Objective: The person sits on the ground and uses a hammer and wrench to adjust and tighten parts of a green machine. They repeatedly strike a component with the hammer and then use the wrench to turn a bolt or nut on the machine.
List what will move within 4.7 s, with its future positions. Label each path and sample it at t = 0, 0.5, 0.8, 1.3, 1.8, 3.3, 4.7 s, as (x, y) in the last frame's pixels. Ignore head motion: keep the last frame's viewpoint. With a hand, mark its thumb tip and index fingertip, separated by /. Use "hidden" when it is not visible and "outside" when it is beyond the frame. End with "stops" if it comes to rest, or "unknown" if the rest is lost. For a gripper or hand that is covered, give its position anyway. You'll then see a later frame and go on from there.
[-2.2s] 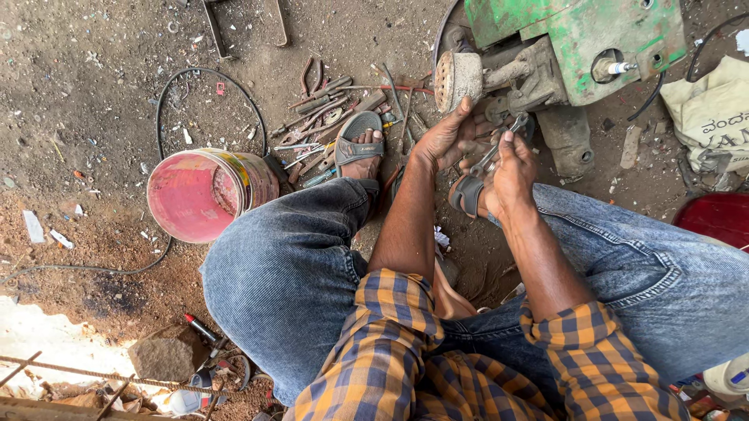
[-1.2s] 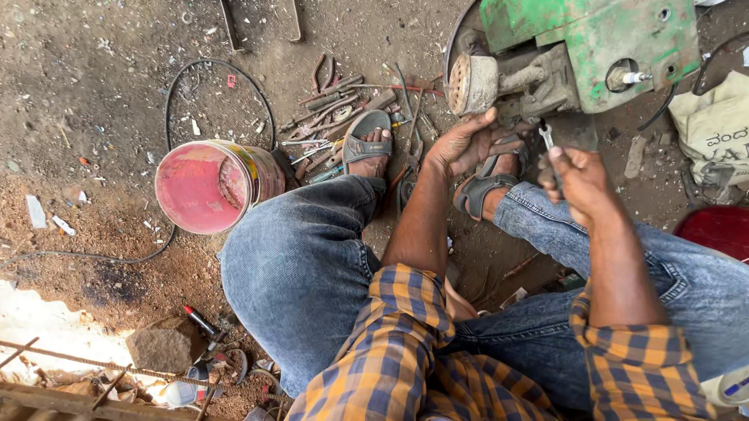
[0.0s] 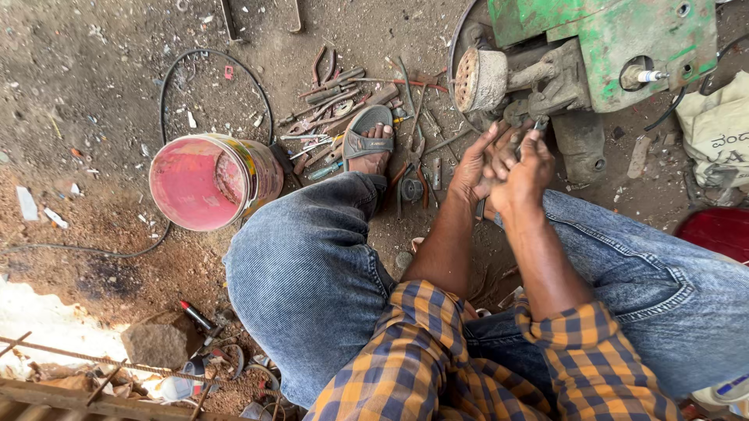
small steel wrench: (524, 147) (562, 150) (596, 158) (531, 160) (521, 149) (507, 154) (510, 152)
left hand: (492, 124)/(520, 125) (494, 124)/(521, 122) (502, 126)/(518, 113) (505, 120)/(514, 118) (508, 119)/(521, 118) (509, 120)/(517, 124) (504, 126)/(520, 121)
right hand: (539, 135)/(519, 143) (553, 141)/(550, 153) (581, 153)/(572, 162) (524, 160)/(518, 163) (519, 138)/(509, 148) (512, 144)/(503, 147) (514, 142)/(506, 144)

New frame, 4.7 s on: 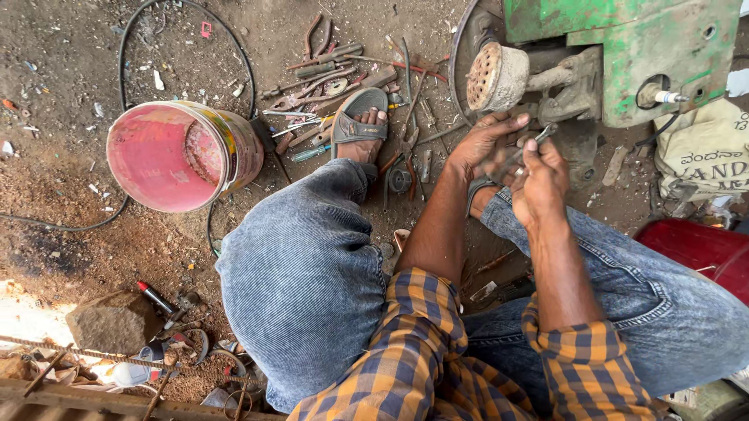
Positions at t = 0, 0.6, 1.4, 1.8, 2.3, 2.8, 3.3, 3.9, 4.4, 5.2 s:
small steel wrench: (523, 152) (563, 169) (567, 154) (541, 167) (520, 153) (575, 153) (549, 161) (575, 146) (549, 168) (567, 149)
right hand: (529, 142)/(521, 143) (560, 163)/(549, 169) (560, 156)/(553, 157) (547, 161)/(535, 166) (533, 140)/(522, 138) (577, 149)/(565, 156) (541, 162)/(536, 159) (566, 141)/(569, 138) (547, 165)/(539, 168) (564, 146)/(561, 140)

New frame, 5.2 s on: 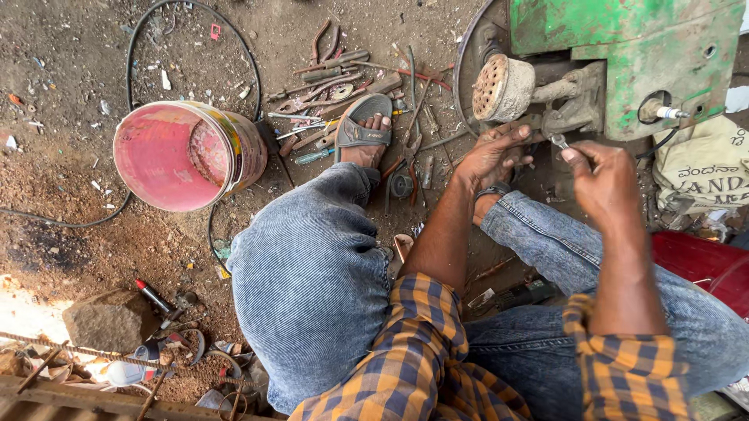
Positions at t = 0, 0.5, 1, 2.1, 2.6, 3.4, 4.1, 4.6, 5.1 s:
small steel wrench: (573, 158) (554, 166) (553, 166) (553, 165) (553, 177) (538, 167) (558, 172) (537, 165) (582, 160)
right hand: (570, 156)/(567, 149) (549, 159)/(540, 165) (551, 150)/(545, 150) (551, 147)/(541, 153) (552, 168)/(542, 173) (549, 146)/(536, 154) (554, 163)/(543, 169) (548, 145)/(535, 153) (583, 154)/(580, 149)

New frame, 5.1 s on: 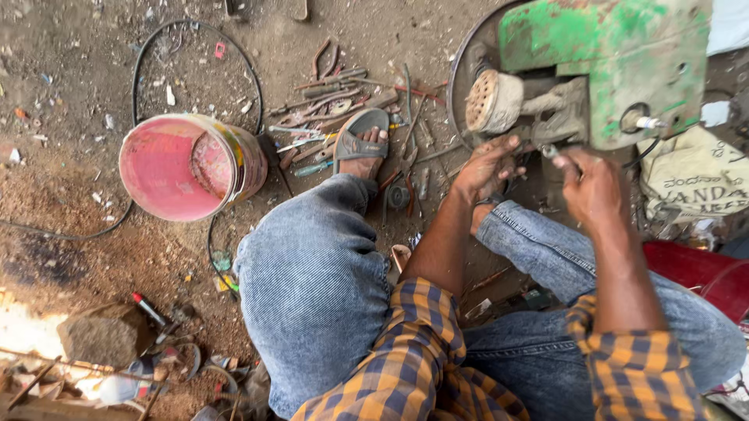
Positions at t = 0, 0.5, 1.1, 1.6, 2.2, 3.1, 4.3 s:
small steel wrench: (569, 170) (540, 182) (533, 176) (562, 179) (529, 176) (542, 185) (520, 176)
right hand: (569, 164)/(567, 160) (542, 163)/(529, 172) (542, 159)/(529, 167) (558, 168)/(561, 164) (543, 159)/(530, 162) (543, 170)/(534, 178) (540, 158)/(527, 157)

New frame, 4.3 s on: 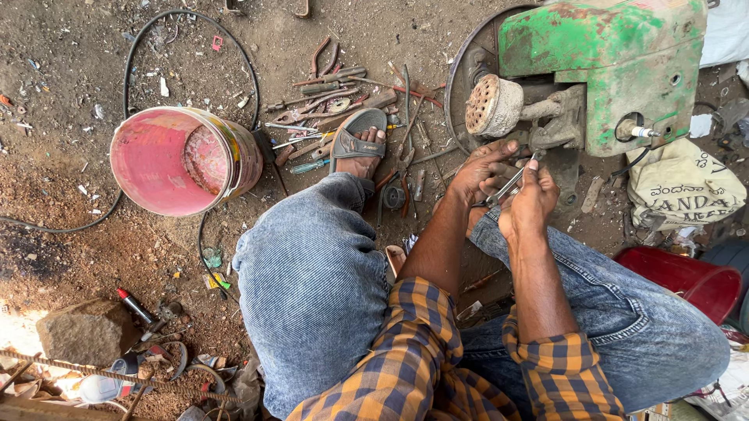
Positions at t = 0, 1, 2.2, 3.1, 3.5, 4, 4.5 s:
small steel wrench: (516, 178) (538, 179) (538, 179) (538, 180) (543, 178) (539, 190) (522, 185)
right hand: (536, 160)/(523, 160) (542, 159)/(529, 168) (540, 161)/(530, 164) (539, 164)/(529, 171) (546, 161)/(542, 160) (539, 175)/(530, 182) (535, 162)/(521, 167)

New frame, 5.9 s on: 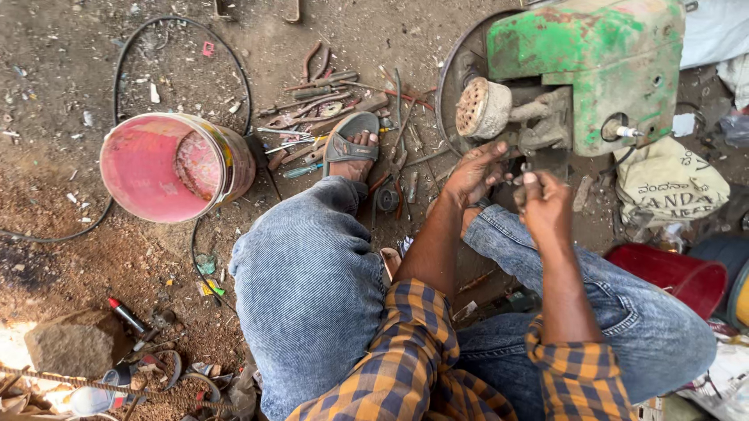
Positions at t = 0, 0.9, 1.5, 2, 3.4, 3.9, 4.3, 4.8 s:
small steel wrench: (528, 192) (553, 179) (523, 183) (552, 184) (553, 176) (525, 198) (516, 190) (512, 186)
right hand: (529, 177)/(520, 183) (553, 170)/(549, 167) (531, 163)/(519, 170) (548, 172)/(547, 170) (558, 164)/(559, 158) (534, 177)/(522, 177) (527, 168)/(514, 167) (525, 165)/(515, 164)

